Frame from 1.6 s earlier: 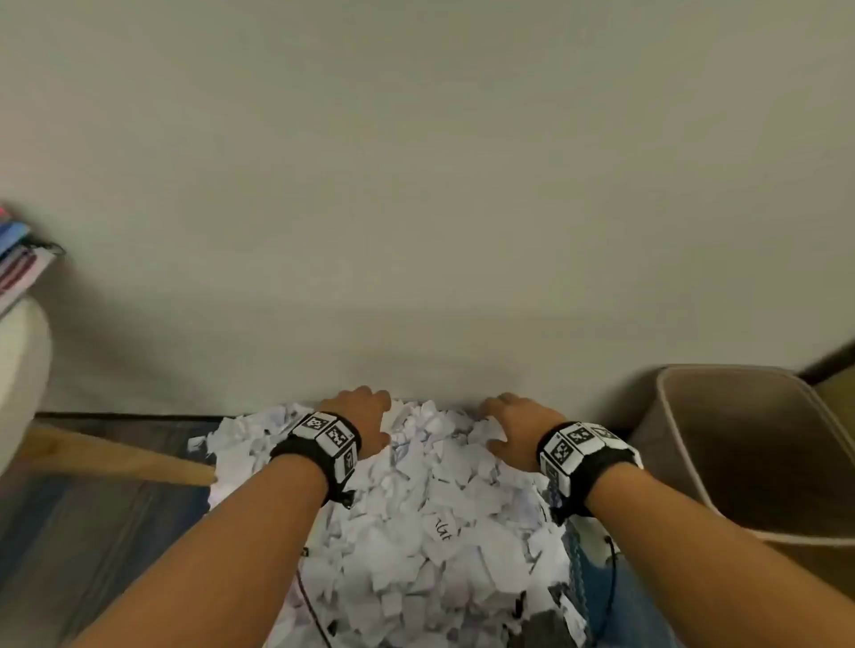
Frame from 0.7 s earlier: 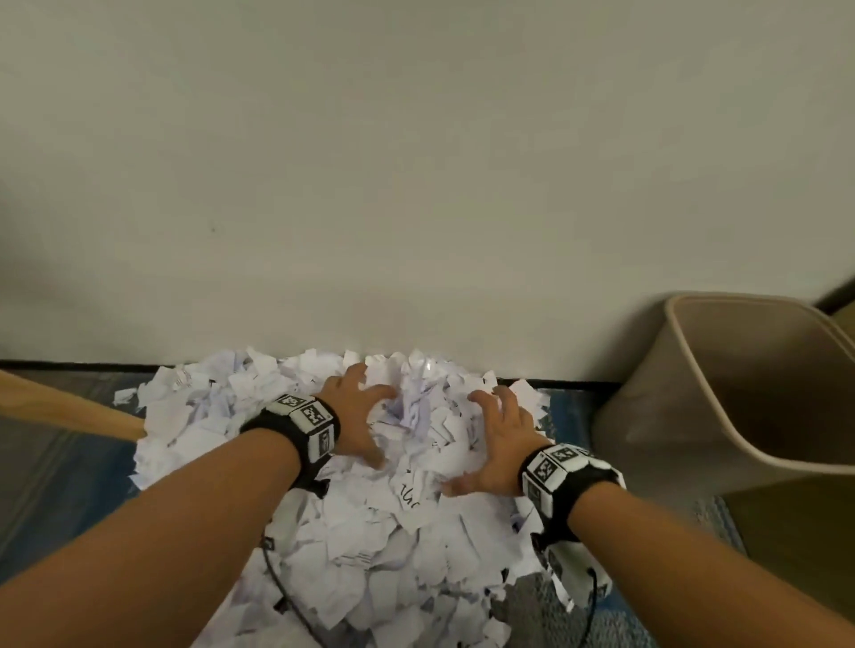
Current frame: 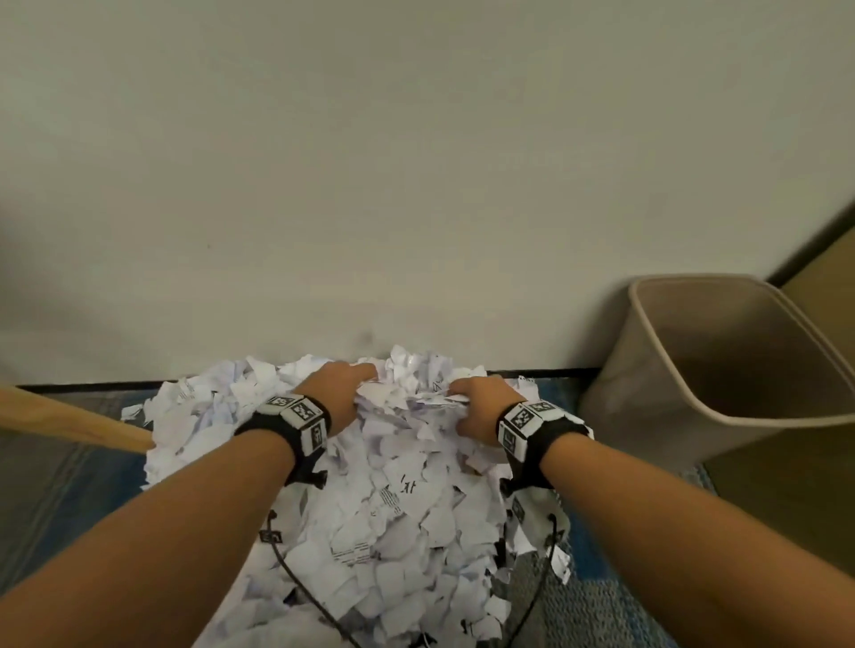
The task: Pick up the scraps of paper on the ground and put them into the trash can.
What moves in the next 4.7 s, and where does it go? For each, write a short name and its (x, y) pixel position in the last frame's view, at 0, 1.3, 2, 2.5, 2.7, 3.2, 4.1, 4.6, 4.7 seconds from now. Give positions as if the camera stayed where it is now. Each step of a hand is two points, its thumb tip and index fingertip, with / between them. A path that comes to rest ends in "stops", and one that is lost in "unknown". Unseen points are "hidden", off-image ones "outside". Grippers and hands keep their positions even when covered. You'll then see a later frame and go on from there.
handful of white paper scraps: (379, 393) (431, 356) (763, 248) (768, 383) (768, 383) hidden hidden hidden hidden
handful of white paper scraps: (441, 387) (545, 321) (737, 341) hidden hidden hidden hidden hidden hidden
left hand: (347, 399)/(375, 379) (401, 349)/(418, 350) (684, 243)/(717, 206) (720, 341)/(772, 277) (713, 309)/(736, 304) (487, 311)/(491, 315) (315, 502)/(317, 412) (316, 391)/(329, 369) (334, 387)/(340, 369)
right hand: (464, 423)/(449, 406) (540, 339)/(546, 324) (720, 340)/(729, 329) (782, 363)/(755, 330) (784, 327)/(770, 321) (582, 291)/(580, 294) (413, 509)/(373, 447) (424, 413)/(423, 387) (394, 450)/(407, 395)

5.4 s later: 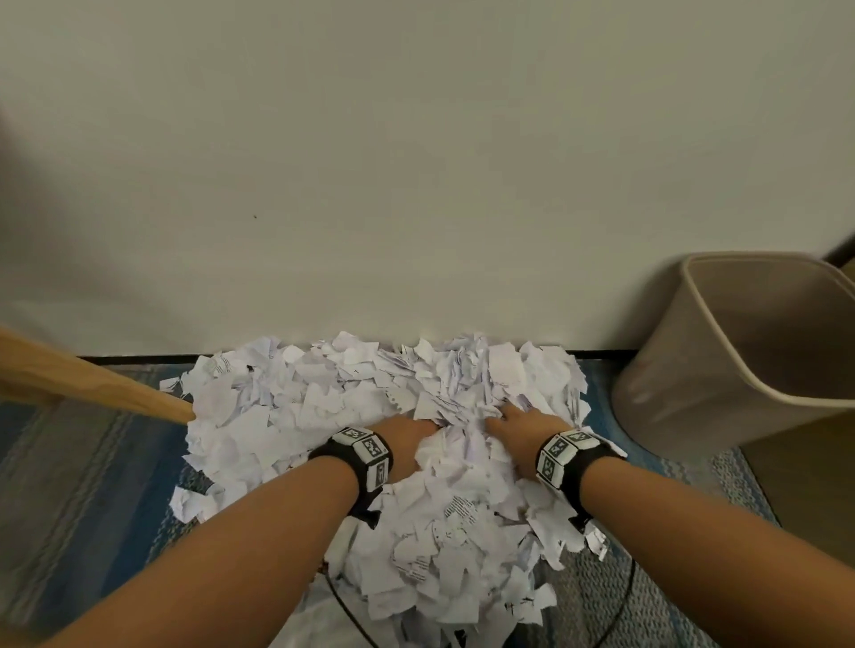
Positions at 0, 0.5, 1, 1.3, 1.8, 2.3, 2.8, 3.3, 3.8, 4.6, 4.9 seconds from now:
handful of white paper scraps: hidden hidden (473, 377) (485, 319) (665, 223) (821, 273) (770, 369) hidden hidden hidden hidden
handful of white paper scraps: hidden hidden (534, 401) (578, 334) (781, 260) (795, 358) hidden hidden hidden hidden hidden
left hand: (419, 457)/(431, 434) (455, 482)/(465, 417) (461, 364)/(459, 372) (470, 316)/(462, 323) (637, 230)/(617, 242) (774, 294)/(786, 263) (746, 316)/(801, 268) (577, 286)/(583, 285) (372, 406)/(368, 363) (387, 399)/(390, 366) (374, 401)/(342, 359)
right hand: (522, 477)/(490, 422) (527, 486)/(506, 412) (547, 421)/(540, 404) (582, 356)/(572, 343) (784, 257)/(782, 249) (793, 333)/(796, 324) (842, 327)/(839, 322) (665, 239)/(660, 241) (460, 473)/(442, 399) (509, 415)/(497, 395) (487, 406)/(492, 358)

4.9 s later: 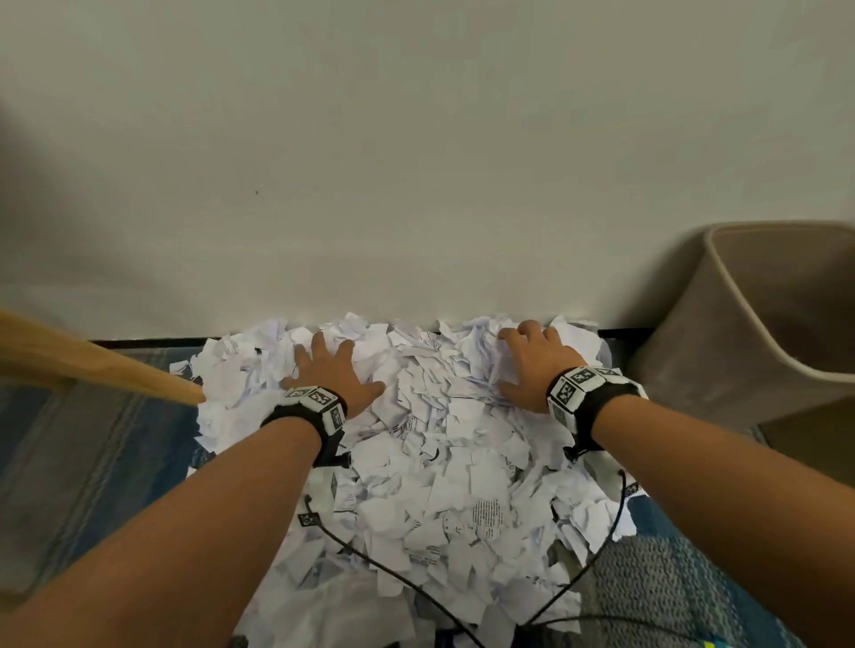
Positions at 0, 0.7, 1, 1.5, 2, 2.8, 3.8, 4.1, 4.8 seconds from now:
handful of white paper scraps: hidden hidden (397, 379) (416, 297) (519, 228) outside (812, 343) hidden hidden
handful of white paper scraps: hidden hidden (448, 370) (504, 313) (566, 277) outside hidden hidden hidden
left hand: (383, 382)/(349, 340) (385, 419)/(378, 372) (377, 379)/(377, 375) (406, 294)/(403, 292) (512, 242)/(512, 235) (832, 176)/(807, 163) (834, 274)/outside (763, 253)/(806, 248) (546, 285)/(559, 291)
right hand: (498, 386)/(503, 337) (443, 421)/(428, 367) (464, 390)/(458, 353) (509, 326)/(513, 289) (564, 300)/(571, 260) (854, 256)/outside outside outside/(852, 225) (800, 252)/(807, 263)

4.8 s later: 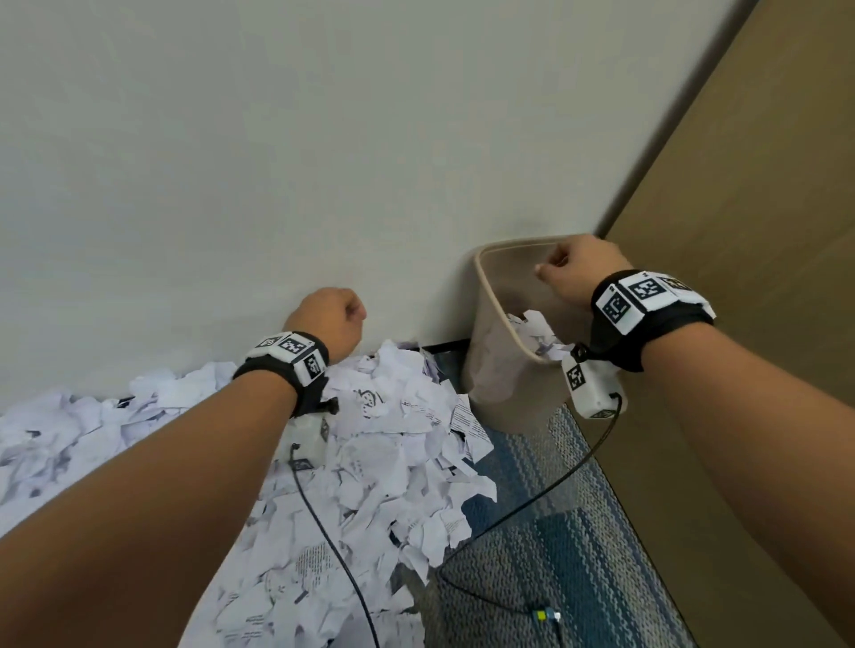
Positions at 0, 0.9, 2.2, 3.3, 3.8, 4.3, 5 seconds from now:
handful of white paper scraps: hidden hidden hidden (221, 387) (287, 318) (473, 214) (562, 290)
handful of white paper scraps: hidden hidden hidden (285, 352) (353, 253) (575, 209) (606, 248)
left hand: (350, 316)/(364, 320) (216, 493)/(196, 435) (184, 478)/(173, 424) (186, 399)/(202, 390) (262, 324)/(278, 308) (450, 225)/(461, 201) (556, 305)/(571, 270)
right hand: (536, 267)/(544, 274) (291, 529)/(267, 433) (235, 475)/(230, 392) (299, 374)/(310, 318) (342, 261)/(361, 220) (556, 204)/(589, 178) (591, 268)/(597, 262)

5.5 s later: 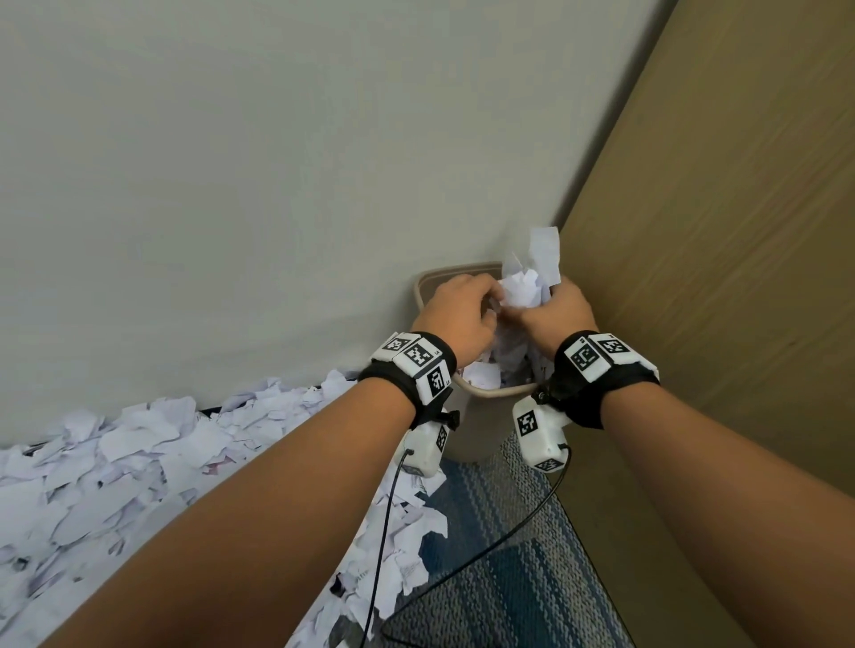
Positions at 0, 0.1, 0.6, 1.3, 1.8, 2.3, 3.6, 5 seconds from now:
handful of white paper scraps: (529, 281) (518, 290) (474, 350) stops
left hand: (490, 312)/(501, 298) (487, 308)/(497, 297) (437, 278)/(445, 275) (64, 482)/(59, 460) (102, 569)/(58, 508) (125, 516)/(126, 489) (111, 463)/(149, 420) (118, 587)/(141, 496)
right hand: (496, 305)/(520, 289) (491, 312)/(516, 280) (464, 262)/(459, 265) (218, 553)/(199, 478) (264, 632)/(171, 590) (297, 464)/(285, 438) (256, 483)/(273, 416) (239, 605)/(204, 512)

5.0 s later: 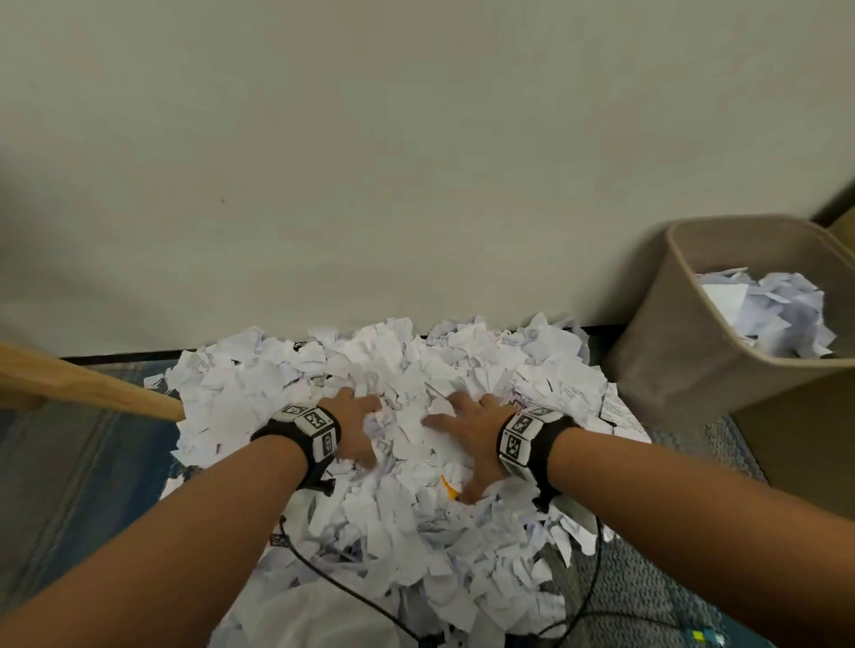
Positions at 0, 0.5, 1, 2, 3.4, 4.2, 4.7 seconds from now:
handful of white paper scraps: hidden hidden (367, 385) (491, 244) (764, 327) hidden hidden
handful of white and orange paper scraps: hidden hidden (405, 442) (682, 199) (800, 303) stops
left hand: (370, 462)/(374, 397) (363, 406)/(373, 375) (335, 398)/(351, 360) (474, 237)/(478, 217) (766, 280)/(831, 230) (709, 229)/(727, 229) (404, 324)/(414, 318)
right hand: (467, 502)/(429, 420) (453, 441)/(438, 410) (444, 490)/(409, 458) (681, 188)/(696, 172) outside/(839, 257) (812, 193)/(790, 204) (554, 279)/(546, 281)

